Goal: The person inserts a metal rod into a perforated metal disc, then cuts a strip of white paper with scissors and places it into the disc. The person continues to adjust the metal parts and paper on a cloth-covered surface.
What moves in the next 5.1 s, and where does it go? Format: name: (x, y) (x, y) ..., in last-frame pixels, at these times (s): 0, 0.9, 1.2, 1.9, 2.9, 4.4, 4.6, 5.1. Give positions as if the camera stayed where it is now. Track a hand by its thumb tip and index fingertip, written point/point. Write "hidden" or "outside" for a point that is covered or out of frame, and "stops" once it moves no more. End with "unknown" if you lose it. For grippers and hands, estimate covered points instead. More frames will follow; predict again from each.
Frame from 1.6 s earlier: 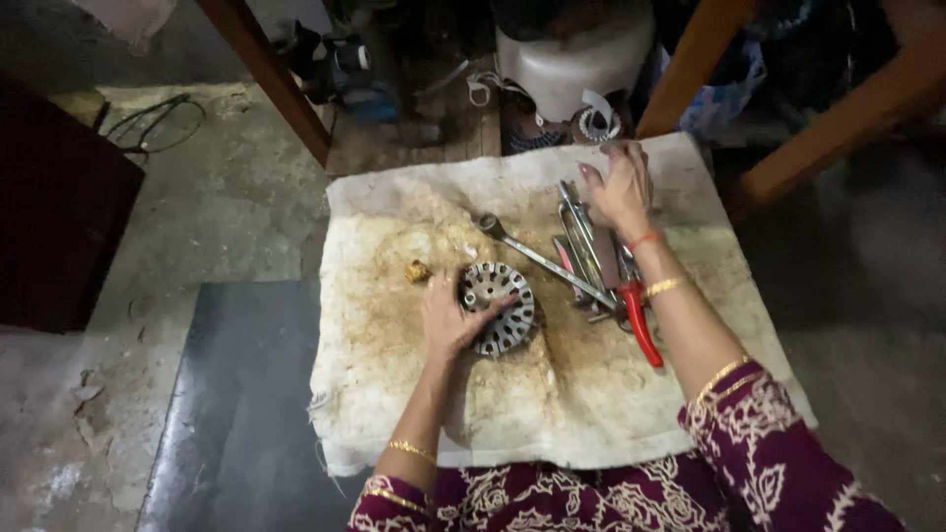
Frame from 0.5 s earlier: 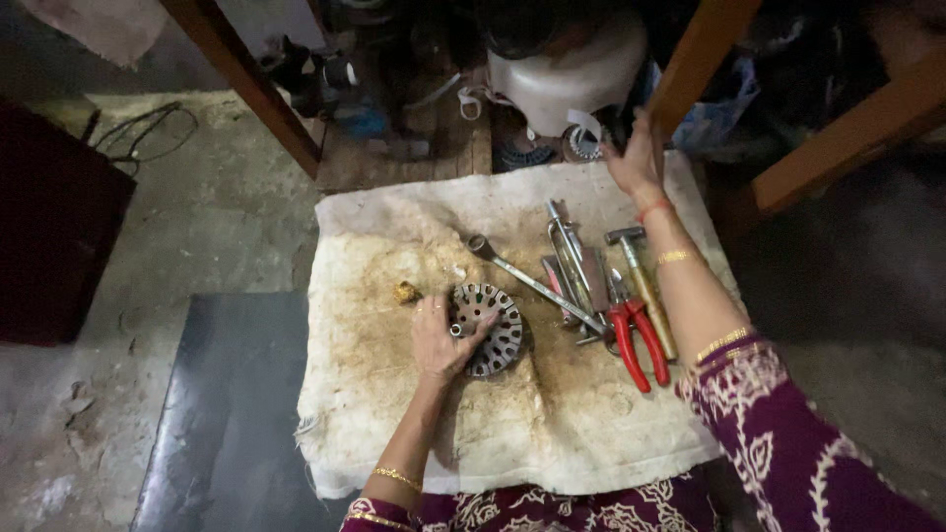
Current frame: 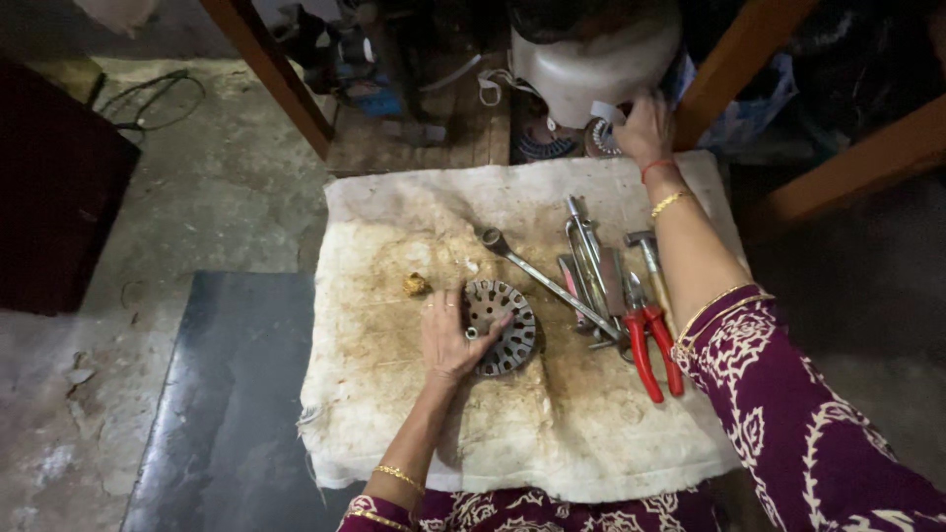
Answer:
perforated metal disc with shaft: (497, 327) (497, 327) (497, 327) (497, 327) (485, 333) (519, 334) (519, 322) (514, 305)
white paper strip: (608, 112) (586, 247) (594, 356) (587, 385) (569, 387) (572, 380) (573, 382) (576, 387)
left hand: (509, 320)/(463, 279) (497, 324)/(446, 292) (495, 350)/(431, 313) (531, 396)/(510, 381) (473, 339)/(453, 316) (503, 359)/(479, 329) (496, 343)/(482, 328) (515, 315)/(494, 313)
right hand: (619, 115)/(634, 100) (645, 201)/(645, 188) (630, 289)/(632, 276) (614, 320)/(617, 310) (538, 385)/(544, 362) (556, 378)/(575, 362) (558, 375)/(579, 351) (548, 376)/(581, 350)

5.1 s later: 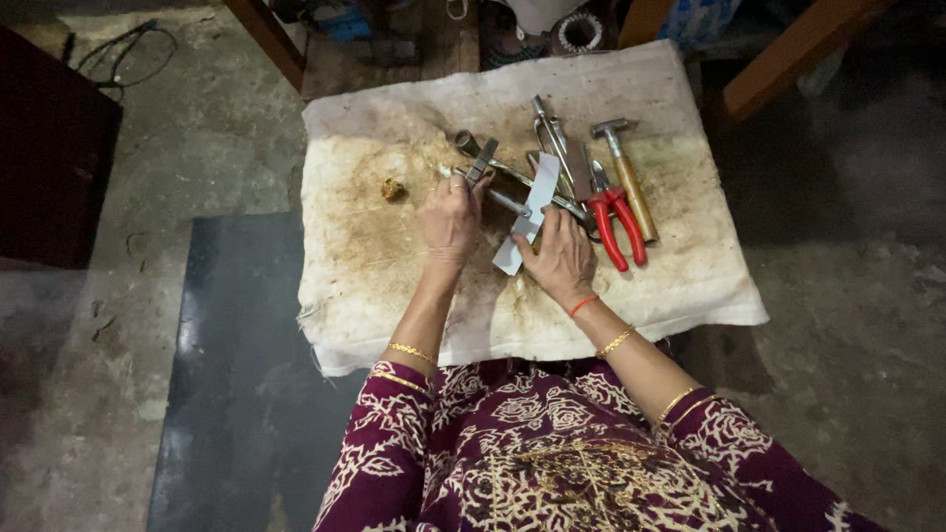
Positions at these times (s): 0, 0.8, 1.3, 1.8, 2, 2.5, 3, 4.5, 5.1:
perforated metal disc with shaft: (479, 167) (492, 178) (488, 180) (474, 190) stops
white paper strip: (532, 211) (530, 204) (527, 211) (541, 207) (551, 211) (626, 202) (509, 283) (489, 275) (499, 261)
left hand: (483, 184)/(463, 184) (484, 205)/(481, 178) (487, 213)/(468, 176) (513, 250)/(478, 224) (523, 251)/(494, 223) (521, 259)/(491, 231) (514, 240)/(520, 248) (493, 227)/(515, 243) (502, 235)/(514, 247)
right hand: (517, 237)/(545, 210) (509, 247)/(539, 207) (522, 221)/(553, 189) (560, 178)/(559, 185) (570, 177)/(566, 185) (636, 136)/(632, 155) (515, 229)/(511, 217) (528, 211)/(524, 208) (527, 211)/(524, 215)

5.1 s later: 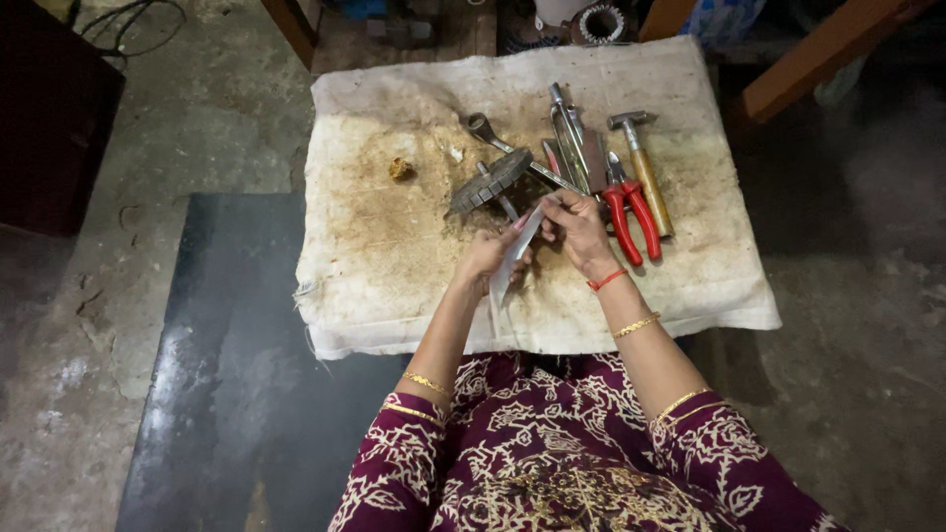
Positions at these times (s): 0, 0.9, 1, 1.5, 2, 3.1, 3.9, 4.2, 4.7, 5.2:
white paper strip: (514, 253) (512, 253) (513, 259) (517, 254) (524, 262) (546, 247) (534, 223) (542, 221) stops
left hand: (519, 226)/(530, 240) (520, 225)/(526, 240) (519, 224)/(529, 236) (523, 228)/(531, 242) (539, 244)/(542, 247) (550, 269)/(541, 253) (531, 226)/(528, 226) (549, 253)/(535, 228) stops
right hand: (547, 203)/(543, 206) (520, 215)/(518, 216) (527, 208)/(525, 219) (547, 190)/(533, 200) (547, 195)/(542, 210) (575, 183)/(556, 196) (553, 192)/(537, 199) (554, 187)/(541, 203) (555, 188)/(547, 205) (549, 191)/(547, 210)

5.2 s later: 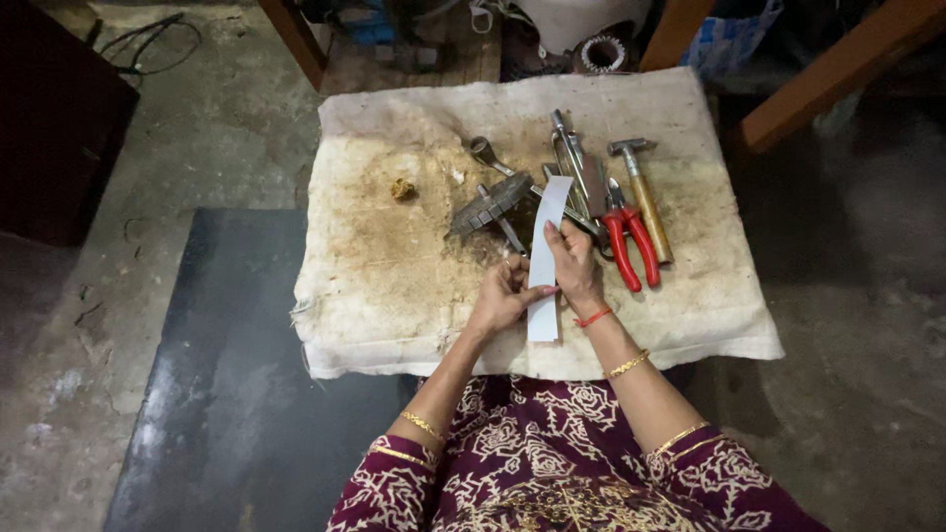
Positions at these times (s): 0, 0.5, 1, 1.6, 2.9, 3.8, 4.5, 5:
white paper strip: (542, 259) (544, 257) (541, 250) (539, 246) (535, 250) (536, 238) stops
left hand: (550, 289)/(541, 276) (549, 288)/(542, 274) (543, 280)/(539, 274) (545, 284)/(537, 263) (537, 272)/(534, 256) stops

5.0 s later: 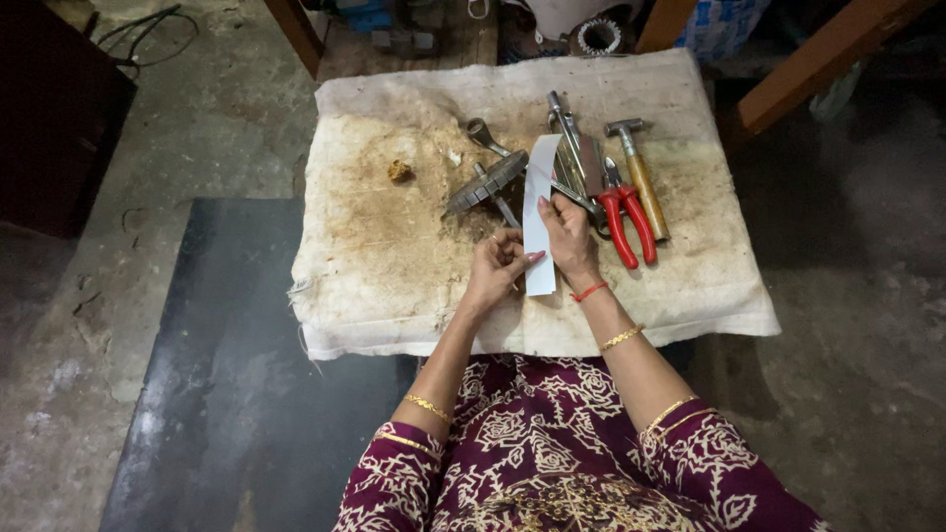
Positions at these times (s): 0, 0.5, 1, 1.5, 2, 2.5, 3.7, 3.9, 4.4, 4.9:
red-handled pliers: (624, 211) (624, 211) (624, 211) (624, 211) (624, 211) (624, 211) (624, 211) (624, 211) (621, 205) (611, 239)
left hand: (535, 253)/(532, 238) (537, 254)/(533, 240) (538, 253)/(533, 241) (539, 254)/(534, 241) (538, 254)/(534, 240) (537, 255)/(534, 240) (488, 257)/(482, 244) (487, 258)/(480, 246) (490, 259)/(483, 246) (521, 265)/(509, 245)
right hand: (540, 200)/(539, 221) (544, 196)/(535, 212) (542, 199)/(537, 218) (540, 201)/(542, 221) (539, 202)/(540, 222) (537, 203)/(537, 221) (538, 205)/(535, 220) (536, 205)/(540, 212) (595, 231)/(637, 197) (596, 243)/(605, 233)

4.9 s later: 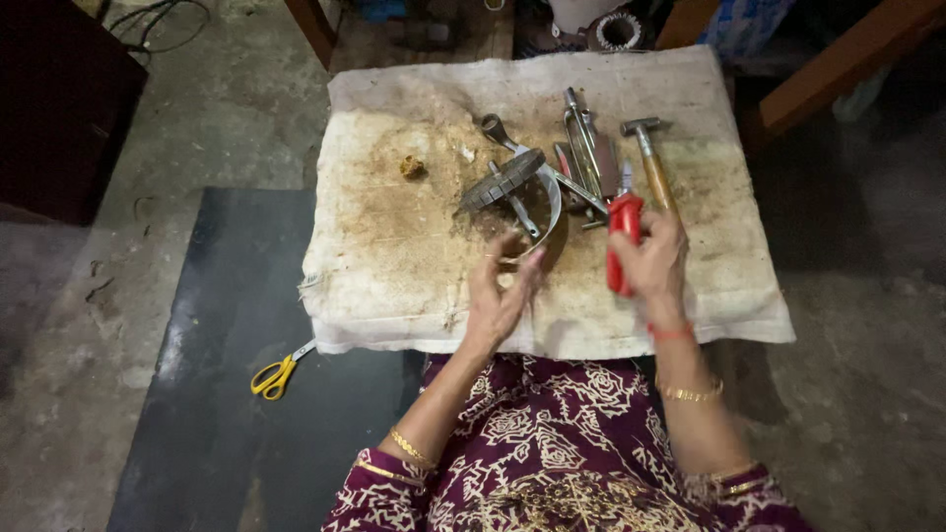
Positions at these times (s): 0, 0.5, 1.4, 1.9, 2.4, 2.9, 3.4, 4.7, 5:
white paper strip: (553, 216) (553, 216) (566, 264) (576, 265) (582, 268) (585, 274) (583, 243) (557, 234) (558, 226)
red-handled pliers: (624, 232) (388, 371) hidden hidden hidden hidden hidden hidden hidden
yellow-handled scissors: (288, 365) (288, 365) (288, 365) (288, 365) (288, 365) (288, 365) (331, 392) (627, 221) (600, 210)
left hand: (532, 254)/(521, 235) (374, 344)/(392, 347) (332, 368)/(303, 357) (321, 375)/(296, 372) (306, 380)/(287, 383) (290, 379)/(278, 387) (270, 363)/(265, 373) (566, 161)/(558, 110) (550, 163)/(560, 159)
right hand: (609, 235)/(618, 226) (506, 318)/(512, 307) (555, 284)/(567, 281) (562, 283)/(575, 281) (569, 285)/(583, 283) (572, 285)/(586, 283) (578, 250)/(591, 248) (603, 256)/(623, 246) (592, 245)/(615, 227)

